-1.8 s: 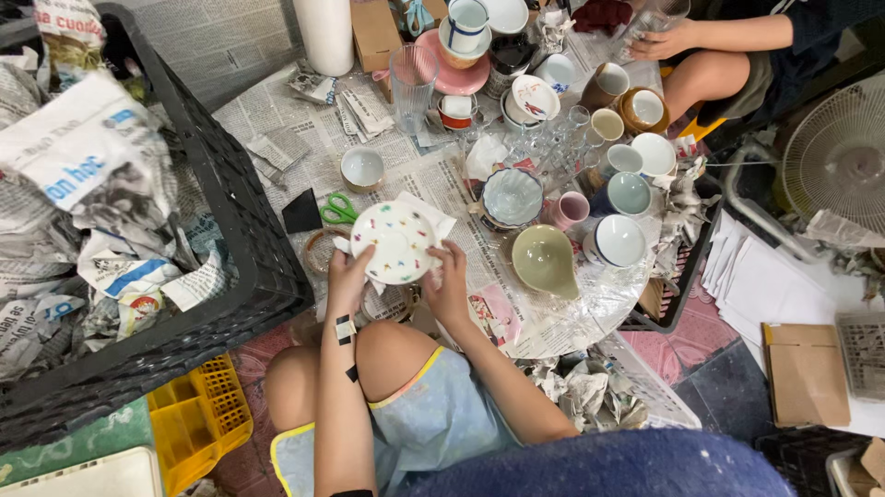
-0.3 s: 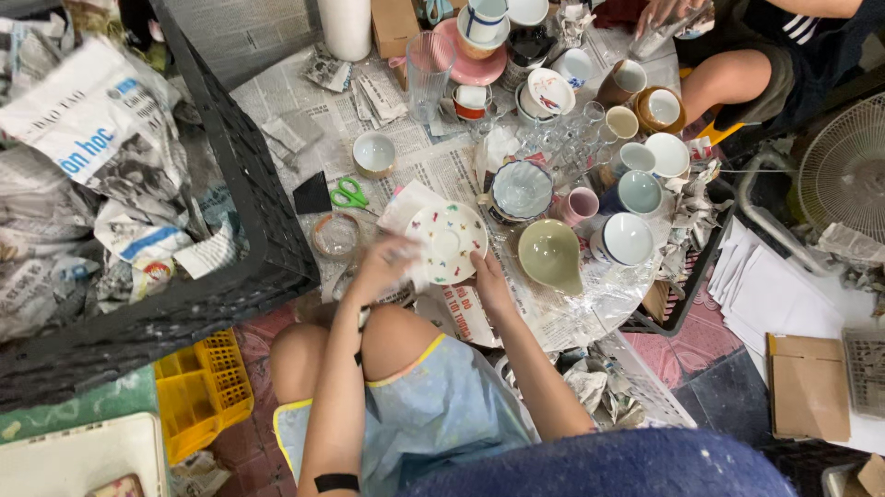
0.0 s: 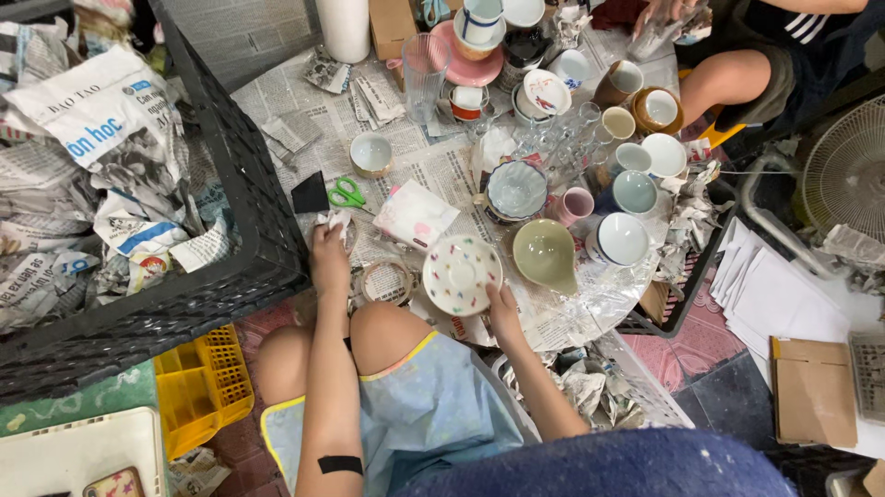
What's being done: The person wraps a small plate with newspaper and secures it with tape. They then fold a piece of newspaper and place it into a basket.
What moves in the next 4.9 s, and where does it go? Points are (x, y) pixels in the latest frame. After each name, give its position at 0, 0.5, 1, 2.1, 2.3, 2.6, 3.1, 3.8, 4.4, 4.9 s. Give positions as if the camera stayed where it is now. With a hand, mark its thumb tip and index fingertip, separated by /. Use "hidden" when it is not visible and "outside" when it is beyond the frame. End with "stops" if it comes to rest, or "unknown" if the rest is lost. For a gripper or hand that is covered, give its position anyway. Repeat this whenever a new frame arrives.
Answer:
crumpled torn newspaper piece: hidden hidden hidden (589, 388) (592, 383) (578, 389) (570, 384) (641, 357) (467, 295) (469, 323)
left hand: (339, 237)/(335, 219) (354, 245)/(335, 222) (351, 238)/(337, 223) (581, 369)/(584, 366) (575, 370)/(579, 367) (571, 369)/(577, 365) (571, 361)/(575, 357) (593, 371)/(595, 345) (450, 318)/(445, 299) (448, 317)/(450, 302)
right hand: (491, 289)/(483, 291) (483, 289)/(491, 282) (512, 341)/(513, 330) (562, 397)/(566, 391) (605, 387)/(627, 381) (531, 406)/(537, 389) (584, 378)/(589, 373) (638, 370)/(656, 363) (533, 343)/(546, 316) (521, 336)/(517, 337)

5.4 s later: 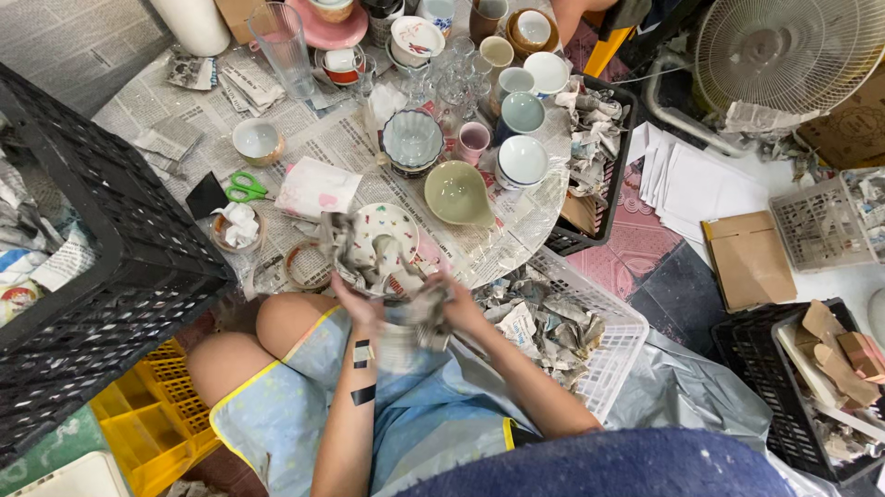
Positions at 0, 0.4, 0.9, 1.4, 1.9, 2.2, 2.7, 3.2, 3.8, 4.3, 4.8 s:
crumpled torn newspaper piece: (391, 287) (418, 269) (432, 271) (535, 306) (510, 323) hidden hidden hidden hidden hidden hidden
newspaper sheet with small blue patch: hidden hidden hidden hidden hidden hidden hidden (540, 296) (409, 278) (409, 257) (416, 263)
left hand: (338, 274)/(353, 256) (398, 273)/(398, 270) (408, 278)/(411, 280) (407, 283)/(413, 280) (406, 283)/(413, 282) (442, 312)/(445, 287) (426, 304)/(445, 277) (430, 304)/(428, 284) (418, 275)/(410, 257) (415, 279)/(395, 253) (402, 275)/(404, 274)
right hand: (436, 305)/(425, 284) (448, 301)/(449, 277) (468, 280)/(461, 262) (546, 304)/(572, 295) (511, 285)/(522, 275) (488, 271)/(501, 258) (496, 339)/(507, 334) (542, 298)/(554, 281) (427, 291)/(418, 268) (422, 269)/(418, 238) (422, 264)/(431, 243)

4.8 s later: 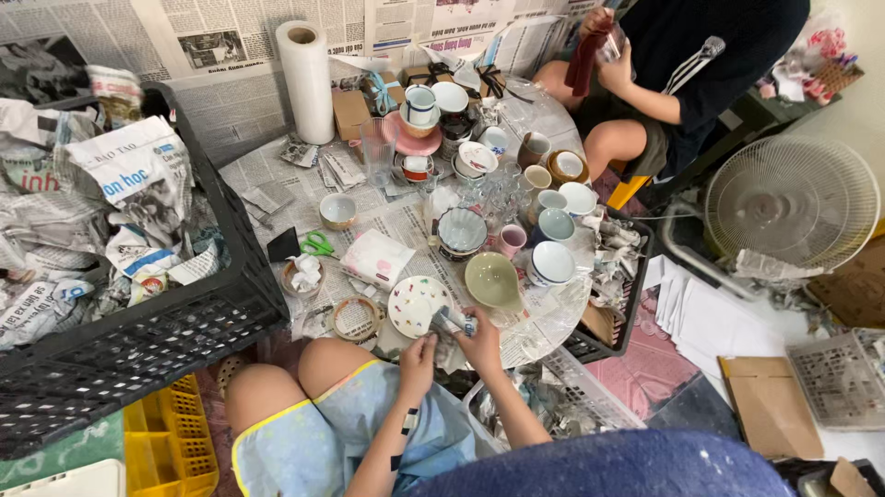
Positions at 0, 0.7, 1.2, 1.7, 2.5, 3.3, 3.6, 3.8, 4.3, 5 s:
newspaper sheet with small blue patch: (448, 329) (444, 334) (442, 340) (442, 331) (468, 353) (467, 346) (451, 344) (442, 337) (456, 333) (460, 336)
left hand: (434, 337)/(435, 338) (422, 332)/(438, 335) (443, 344)/(437, 330) (431, 338)/(427, 330) (453, 352)/(444, 330) (458, 349)/(458, 342) (471, 379)/(449, 322) (464, 366)/(451, 328) (460, 363)/(441, 327) (426, 331)/(423, 325)
right hand: (453, 330)/(464, 312) (449, 339)/(448, 330) (450, 336)/(443, 334) (457, 338)/(465, 318) (488, 321)/(490, 317) (494, 317)/(483, 311) (480, 320)/(461, 313) (472, 331)/(471, 304) (473, 318)/(475, 309) (473, 345)/(481, 348)

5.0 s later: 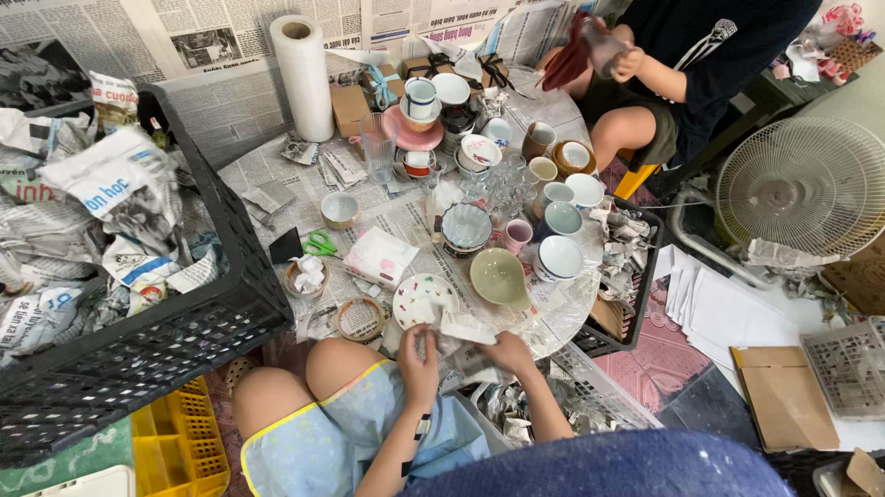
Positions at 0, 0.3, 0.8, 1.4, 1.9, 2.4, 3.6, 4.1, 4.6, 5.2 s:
white saucer with colorful pattern: (426, 304) (426, 304) (426, 304) (426, 304) (460, 296) (442, 320) (435, 326) stops
newspaper sheet with small blue patch: (463, 338) (460, 342) (421, 323) (399, 320) (400, 325) (405, 305) (423, 314) stops
left hand: (427, 335)/(424, 329) (435, 348)/(427, 333) (449, 352)/(446, 331) (452, 359)/(433, 331) (442, 341)/(432, 308) (470, 356)/(464, 324) (427, 331)/(435, 324) (441, 339)/(431, 319) (443, 387)/(440, 328) (434, 341)/(434, 321)
right hand: (476, 346)/(486, 349) (480, 346)/(482, 350) (450, 322)/(449, 330) (456, 303)/(460, 303) (487, 297)/(496, 284) (469, 315)/(464, 311) (455, 317)/(462, 303) (471, 323)/(481, 317) (450, 321)/(448, 314) (442, 342)/(445, 333)

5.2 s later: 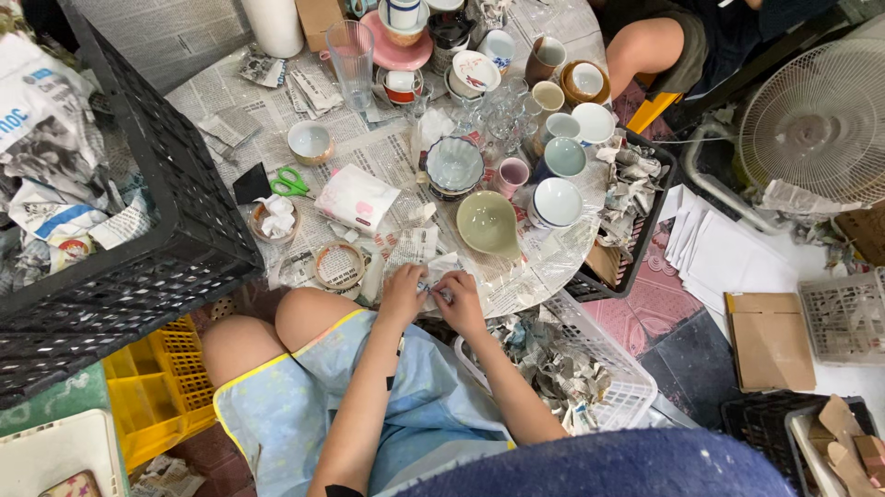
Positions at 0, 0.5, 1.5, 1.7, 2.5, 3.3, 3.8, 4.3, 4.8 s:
newspaper sheet with small blue patch: (419, 266) (414, 266) (390, 247) stops
newspaper sheet with blue and red print: hidden hidden hidden hidden (518, 354) (505, 366) (519, 357) (534, 362) (546, 348)
left hand: (426, 292)/(427, 271) (400, 290)/(375, 285) (457, 282)/(449, 289) (538, 326)/(531, 325) (491, 371)/(484, 361) (499, 344)/(485, 317) (506, 380)/(498, 340) (499, 364)/(499, 341) (507, 359)/(505, 336)
right hand: (434, 295)/(439, 287) (435, 282)/(433, 276) (528, 349)/(530, 344) (563, 394)/(575, 382) (576, 354)/(572, 355) (527, 386)/(537, 383) (584, 371)/(570, 366) (543, 360)/(546, 350) (584, 352)/(590, 349)

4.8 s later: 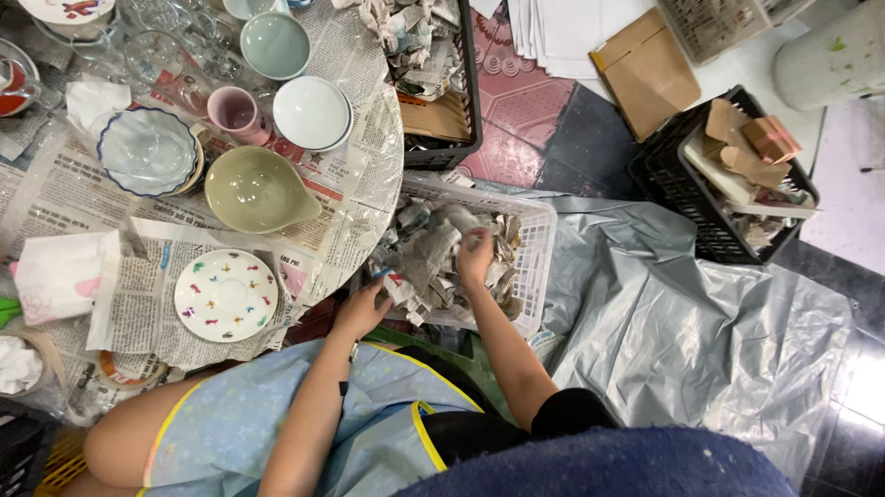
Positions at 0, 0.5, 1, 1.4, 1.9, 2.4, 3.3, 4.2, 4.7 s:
newspaper sheet with blue and red print: (429, 260) (367, 274) (200, 316) (188, 348) (195, 328) (162, 344) (145, 346) (168, 321) (163, 328)
left hand: (392, 301)/(381, 275) (339, 273)/(349, 262) (185, 365)/(175, 346) (183, 362)/(176, 355) (169, 374)/(114, 381) (188, 373)/(177, 368) (184, 379)/(173, 379) (216, 332)/(151, 316) (204, 315)/(172, 290)
right hand: (468, 237)/(472, 231) (382, 270)/(381, 259) (259, 295)/(261, 285) (225, 362)/(178, 329) (227, 272)/(218, 237) (197, 353)/(178, 307) (184, 381)/(164, 370) (262, 333)/(256, 283) (203, 353)/(171, 335)

